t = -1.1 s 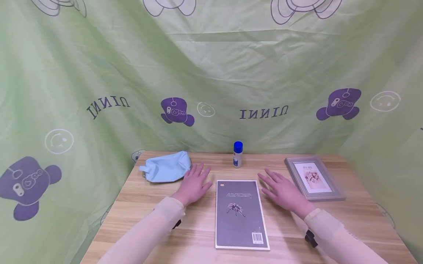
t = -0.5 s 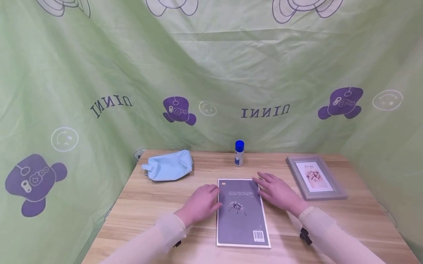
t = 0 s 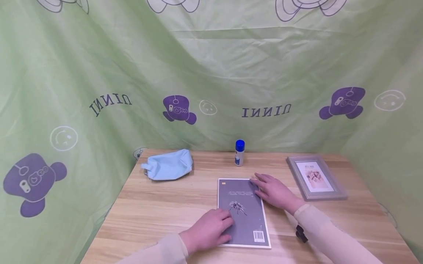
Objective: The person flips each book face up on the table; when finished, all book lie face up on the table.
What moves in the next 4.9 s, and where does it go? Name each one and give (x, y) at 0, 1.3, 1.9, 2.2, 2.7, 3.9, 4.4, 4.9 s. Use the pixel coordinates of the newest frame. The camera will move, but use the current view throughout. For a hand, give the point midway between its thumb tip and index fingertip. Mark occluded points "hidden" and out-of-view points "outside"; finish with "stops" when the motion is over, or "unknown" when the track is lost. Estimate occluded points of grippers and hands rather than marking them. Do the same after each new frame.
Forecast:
BK magazine book with gray back cover: (241, 210) (241, 211) (239, 209) (238, 206) (236, 205) (233, 195) (233, 189) (233, 184)
left hand: (233, 233) (233, 241) (232, 235) (231, 232) (228, 229) (213, 209) (210, 204) (210, 200)
right hand: (253, 187) (253, 184) (253, 184) (253, 184) (252, 187) (255, 180) (257, 178) (260, 176)

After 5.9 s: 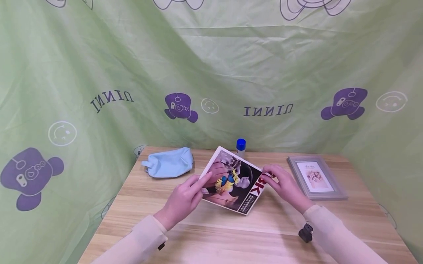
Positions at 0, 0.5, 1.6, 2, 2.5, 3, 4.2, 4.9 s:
BK magazine book with gray back cover: (233, 181) (233, 186) (233, 200) stops
left hand: (205, 182) (204, 178) (208, 188) (208, 189) (209, 191) (209, 191) (218, 172) (215, 175)
right hand: (264, 177) (260, 177) (254, 194) (254, 194) (254, 194) (255, 194) (246, 227) (254, 221)

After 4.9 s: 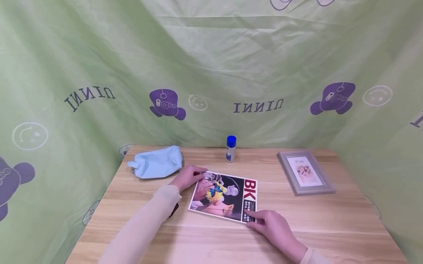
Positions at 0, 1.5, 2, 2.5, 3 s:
BK magazine book with gray back cover: (223, 197) (226, 192) (229, 197) (231, 201) (232, 202)
left hand: (206, 174) (200, 190) (204, 202) (212, 216) (217, 228)
right hand: (246, 220) (256, 187) (254, 185) (250, 180) (245, 177)

